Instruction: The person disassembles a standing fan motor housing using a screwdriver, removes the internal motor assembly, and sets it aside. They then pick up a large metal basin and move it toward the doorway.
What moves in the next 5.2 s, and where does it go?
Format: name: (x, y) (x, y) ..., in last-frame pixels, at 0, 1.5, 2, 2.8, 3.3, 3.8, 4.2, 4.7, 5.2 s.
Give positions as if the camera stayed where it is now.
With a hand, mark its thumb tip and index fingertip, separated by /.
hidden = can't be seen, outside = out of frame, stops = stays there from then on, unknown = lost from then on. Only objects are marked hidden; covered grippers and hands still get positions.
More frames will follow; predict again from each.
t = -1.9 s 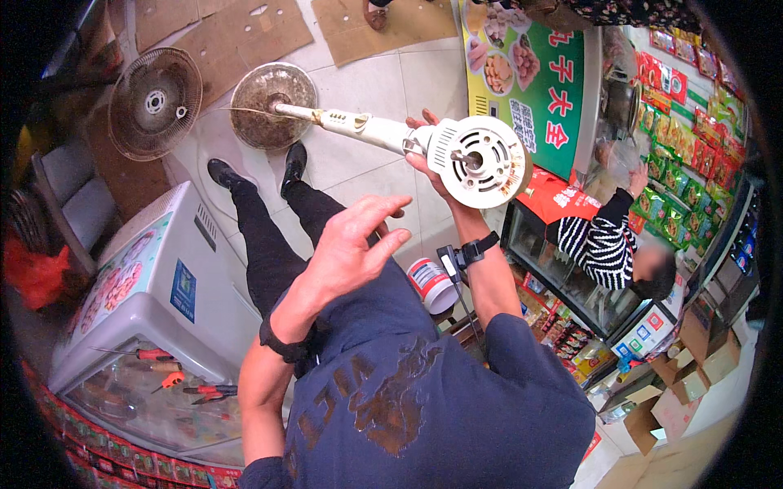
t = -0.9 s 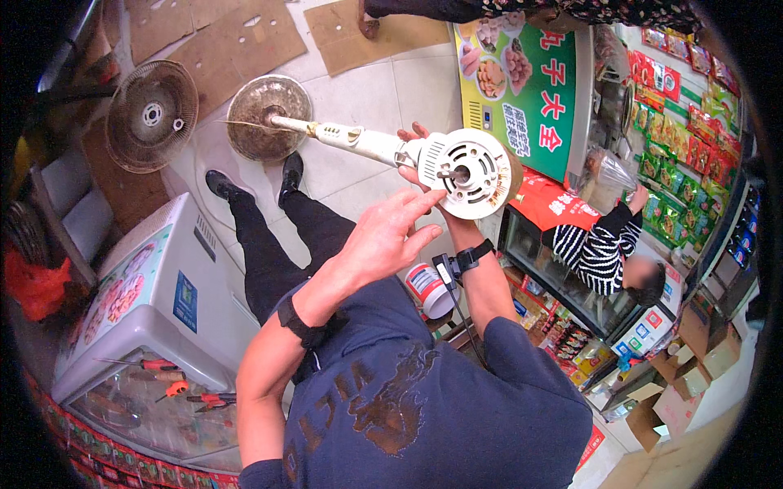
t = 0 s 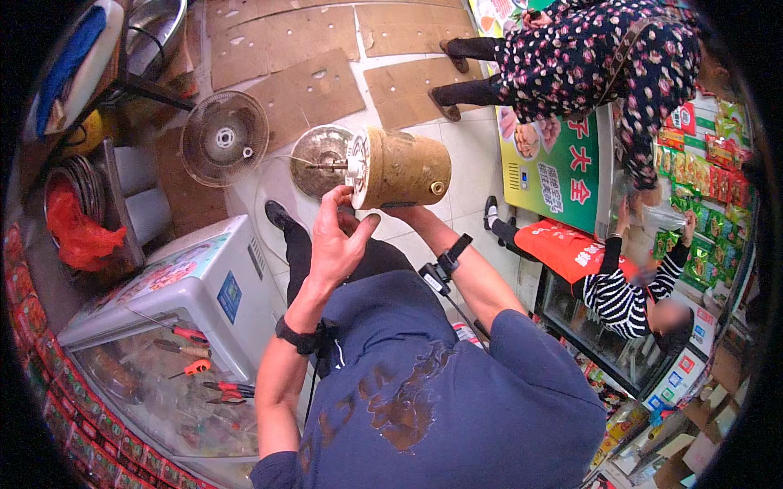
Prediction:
dirty cream standing fan with motor housing: (394, 170) (276, 170) (207, 169) (165, 213) (196, 264) (228, 302) (241, 323) (235, 305) (240, 194)
left hand: (375, 217)/(351, 187) (206, 201)/(210, 185) (154, 216)/(171, 201) (136, 268)/(156, 247) (181, 331)/(203, 306) (243, 362)/(255, 343) (273, 376)/(274, 363) (257, 357)/(253, 344) (226, 264)/(232, 251)
right hand: (384, 173)/(355, 163) (315, 208)/(331, 146) (248, 198)/(252, 134) (190, 226)/(176, 166) (227, 262)/(190, 213) (255, 280)/(203, 247) (261, 286)/(207, 258) (247, 278)/(208, 241) (262, 147)/(244, 143)

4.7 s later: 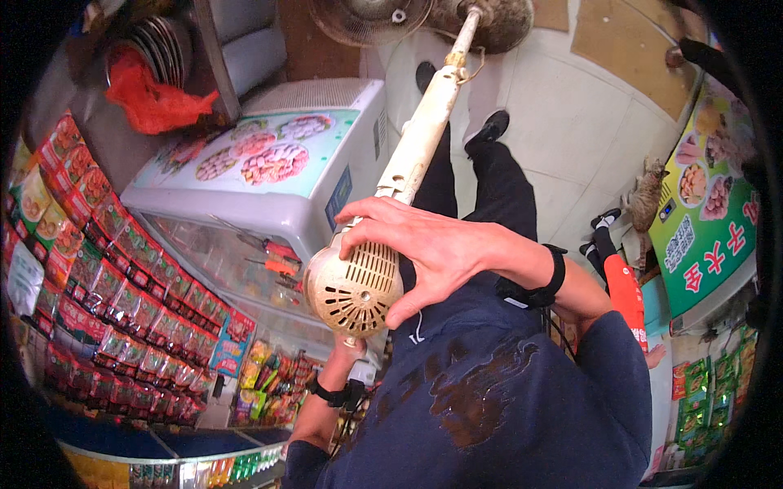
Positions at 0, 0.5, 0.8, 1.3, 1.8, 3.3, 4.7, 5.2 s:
dirty cream standing fan with motor housing: (356, 279) (464, 261) (592, 249) (639, 299) (602, 283) (632, 166) (700, 218) (676, 222)
orange-handled screwdriver: (276, 265) (276, 265) (276, 265) (276, 265) hidden (268, 234) (539, 349) (517, 346)
left hand: (357, 312)/(354, 286) (369, 284)/(374, 233) (471, 263)/(459, 203) (610, 275)/(599, 210) (617, 267)/(635, 216) (265, 222)/(262, 219) (528, 347)/(530, 354) (510, 345)/(505, 318)
right hand: (392, 313)/(350, 247) (513, 260)/(463, 147) (626, 205)/(589, 114) (619, 283)/(616, 237) (591, 273)/(588, 227) (646, 270)/(672, 220) (720, 348)/(734, 297) (706, 311)/(729, 274)

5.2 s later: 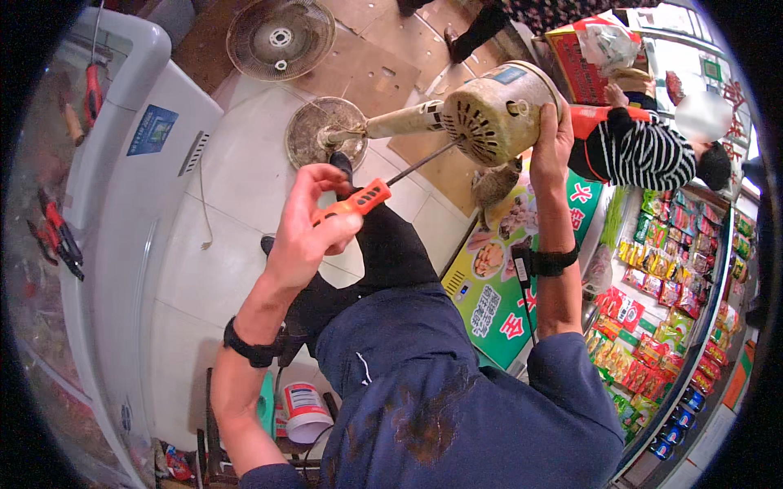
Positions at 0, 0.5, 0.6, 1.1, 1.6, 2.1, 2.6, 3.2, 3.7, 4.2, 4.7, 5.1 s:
dirty cream standing fan with motor housing: (492, 114) (483, 120) (481, 117) (473, 114) (474, 117) (487, 107) stops
orange-handled screwdriver: (377, 192) (389, 187) (392, 185) (381, 179) (375, 155) (370, 154) (371, 136) (376, 143) (370, 151) (344, 157) (323, 157) (244, 178)
left hand: (357, 219)/(346, 180) (323, 211)/(320, 193) (326, 213)/(316, 188) (323, 209)/(304, 184) (306, 179)/(301, 162) (326, 190)/(317, 162) (348, 203)/(320, 157) (356, 216)/(332, 177) (363, 213)/(341, 174) (346, 203)/(337, 189) (357, 205)/(343, 186) (362, 207)/(353, 175)
right hand: (545, 104)/(543, 88) (532, 110)/(532, 94) (531, 108)/(532, 93) (527, 108)/(524, 93) (526, 146)/(523, 134) (438, 145)/(418, 124) (439, 136)/(427, 132) (443, 143)/(435, 131) (441, 139)/(436, 141) (443, 144)/(431, 117) (447, 144)/(429, 121) (494, 155)/(530, 132)

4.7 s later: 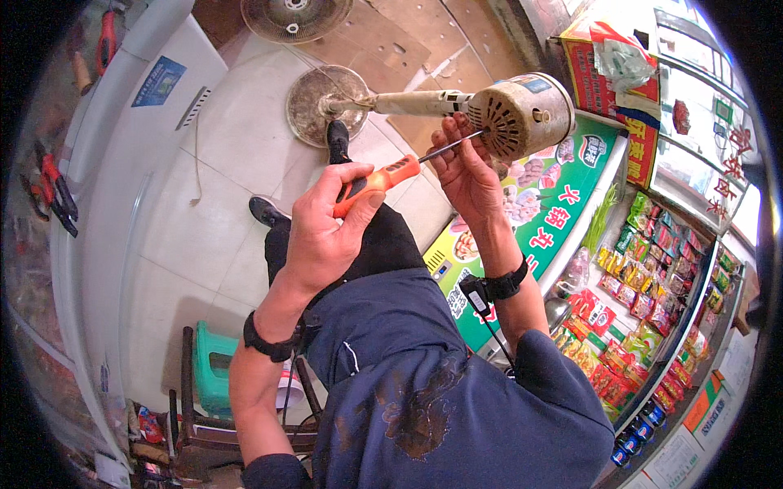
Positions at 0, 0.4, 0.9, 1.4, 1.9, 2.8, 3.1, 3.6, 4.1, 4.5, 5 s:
dirty cream standing fan with motor housing: (511, 115) (511, 115) (517, 108) (530, 92) (555, 78) (569, 95) stops
orange-handled screwdriver: (405, 169) (413, 163) (429, 147) (467, 126) (524, 107) (553, 127) (554, 126) (554, 125) (554, 122) (553, 121) (545, 117)
left hand: (379, 193)/(366, 170) (386, 195)/(385, 166) (410, 171)/(412, 138) (442, 158)/(455, 126) (507, 136)/(531, 111) (538, 153)/(553, 135) (537, 152)/(550, 134) (537, 152)/(550, 133) (538, 149)/(550, 130) (537, 149)/(549, 129) (528, 139)/(535, 117)
right hand: (467, 143)/(453, 116) (506, 158)/(541, 141) (515, 125)/(585, 99) (534, 107)/(588, 83) (557, 92)/(599, 73) (571, 107)/(602, 87) (570, 107)/(602, 88) stops

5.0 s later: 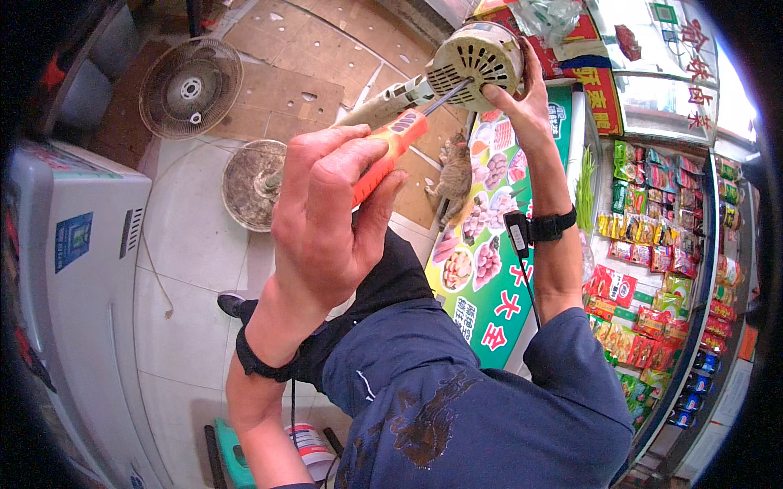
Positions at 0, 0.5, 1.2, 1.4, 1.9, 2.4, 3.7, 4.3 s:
dirty cream standing fan with motor housing: (472, 67) (472, 67) (462, 70) (450, 81) (380, 139) stops
orange-handled screwdriver: (409, 126) (394, 130) (342, 148) (287, 182) (188, 336) (168, 446) (89, 439) (60, 410)
small screw: hidden (461, 81) (454, 77) (426, 80) (352, 194) (304, 218) hidden hidden
left hand: (401, 175)/(381, 139) (386, 178)/(360, 146) (313, 203)/(272, 179) (248, 250)/(200, 214) (184, 401)/(130, 375) (170, 471)/(129, 458) (103, 469)/(97, 462) unknown
right hand: (479, 88)/(520, 40) (477, 89)/(517, 40) (463, 96)/(511, 42) (446, 112)/(502, 48) (366, 194)/(449, 80) (316, 256)/(281, 189) (35, 266)/(31, 262) (40, 239)/(33, 226)

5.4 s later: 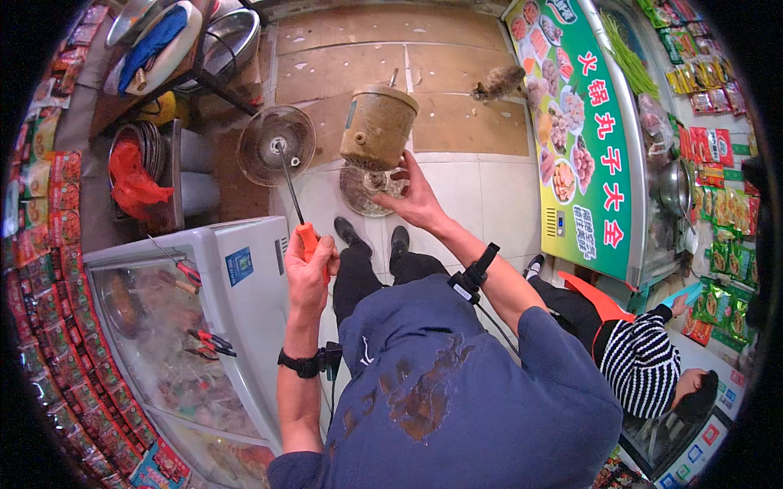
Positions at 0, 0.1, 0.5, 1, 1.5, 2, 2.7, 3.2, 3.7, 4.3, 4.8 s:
dirty cream standing fan with motor housing: (378, 128) (378, 128) (377, 128) (377, 124) (389, 117) (424, 102) (406, 87) (370, 67) (398, 95) (402, 100) (405, 84)
orange-handled screwdriver: (305, 231) (302, 217) (312, 160) (335, 140) (344, 151) (389, 191) (295, 139) (315, 84) (342, 81) (360, 73) (364, 72)
left hand: (327, 235)/(320, 233) (322, 221)/(318, 221) (330, 160)/(332, 161) (345, 139)/(352, 139) (364, 153)/(362, 154) (422, 188)/(418, 177) (285, 158)/(294, 121) (294, 92)/(301, 80) (326, 90)/(333, 77) (342, 86)/(354, 69) (346, 82)/(362, 69)
right hand: (375, 198)/(402, 146) (369, 195)/(406, 138) (398, 142)/(413, 132) (396, 128)/(393, 127) (401, 127)/(400, 124) (428, 114)/(409, 111) (428, 136)/(443, 97) (381, 138)/(438, 91) (420, 145)/(460, 108) (422, 149)/(460, 113) (434, 127)/(480, 121)

